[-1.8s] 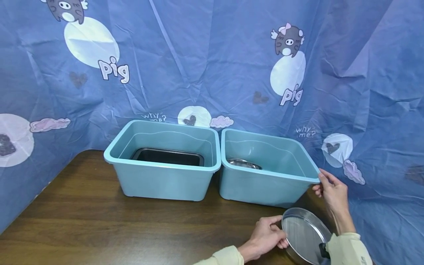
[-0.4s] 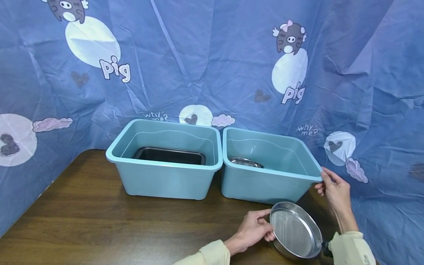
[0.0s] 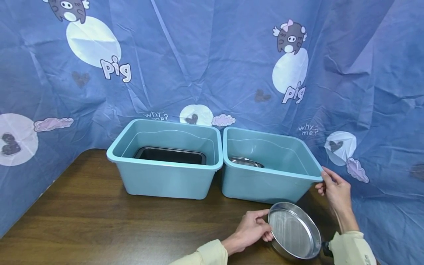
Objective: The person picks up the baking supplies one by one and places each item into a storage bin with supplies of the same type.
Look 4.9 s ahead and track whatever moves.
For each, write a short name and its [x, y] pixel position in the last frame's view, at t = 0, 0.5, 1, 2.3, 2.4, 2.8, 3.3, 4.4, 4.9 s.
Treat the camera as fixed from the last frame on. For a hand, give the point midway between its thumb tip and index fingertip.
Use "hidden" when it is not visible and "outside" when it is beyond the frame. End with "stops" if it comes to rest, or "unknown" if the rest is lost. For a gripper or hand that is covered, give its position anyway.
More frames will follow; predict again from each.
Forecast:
round metal flour sieve: [294, 231] [293, 231] [291, 229] [291, 223] [290, 222] [292, 219] [293, 216] [297, 207] [297, 198]
left hand: [268, 215] [266, 214] [264, 211] [262, 205] [261, 204] [262, 201] [263, 197] [265, 188] [265, 181]

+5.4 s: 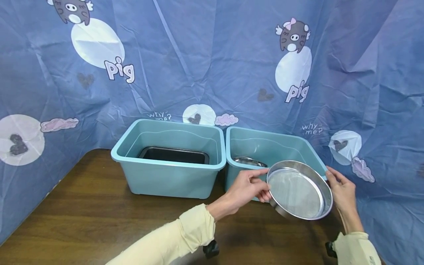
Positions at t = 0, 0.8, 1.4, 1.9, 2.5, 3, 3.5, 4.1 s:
round metal flour sieve: [299, 191] [292, 177] [288, 166] [282, 159] [279, 155] [277, 151] [277, 150] [274, 148]
left hand: [267, 176] [261, 165] [258, 156] [255, 150] [252, 148] [251, 145] [251, 144] [250, 142]

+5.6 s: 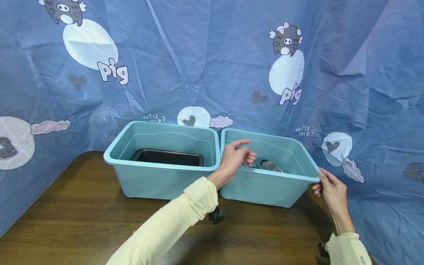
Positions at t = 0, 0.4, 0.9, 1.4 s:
left hand: [247, 145] [244, 147] [241, 151] [233, 156]

